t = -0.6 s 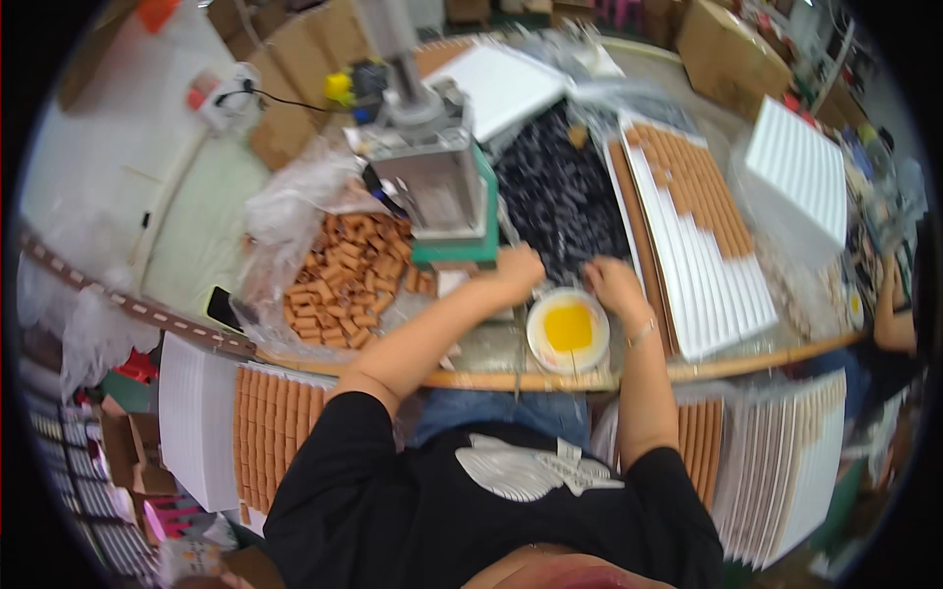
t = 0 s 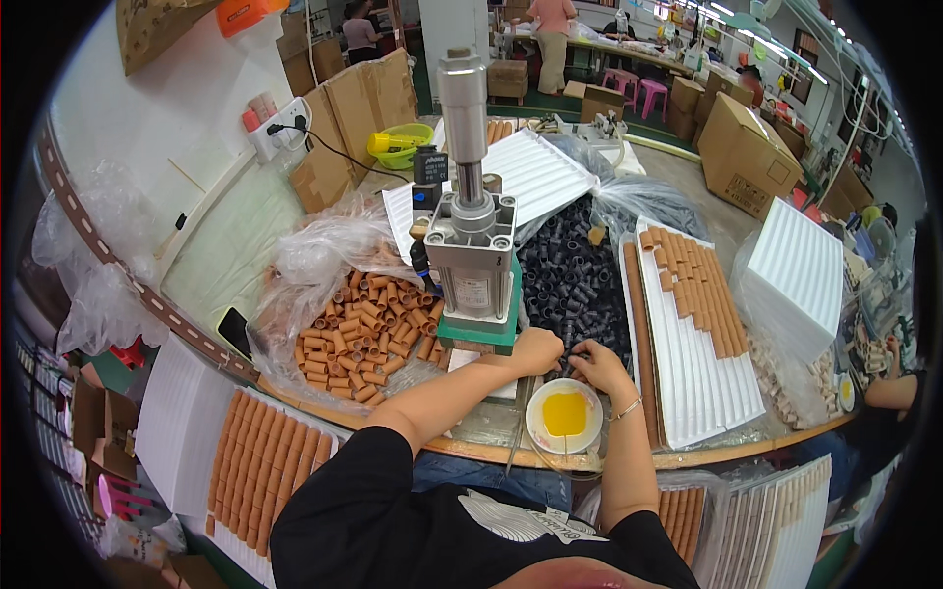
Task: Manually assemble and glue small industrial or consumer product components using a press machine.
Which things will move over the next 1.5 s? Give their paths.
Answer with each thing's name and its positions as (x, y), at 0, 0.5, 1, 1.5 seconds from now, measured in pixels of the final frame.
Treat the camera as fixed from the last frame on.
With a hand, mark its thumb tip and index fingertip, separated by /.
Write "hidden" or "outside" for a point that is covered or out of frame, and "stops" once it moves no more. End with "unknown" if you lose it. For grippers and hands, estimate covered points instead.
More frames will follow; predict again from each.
left hand: (556, 370)/(550, 362) (543, 372)/(549, 362) (575, 366)/(572, 363) (582, 362)/(579, 358)
right hand: (572, 361)/(575, 355) (590, 358)/(595, 367) (581, 360)/(589, 353) (606, 346)/(618, 341)

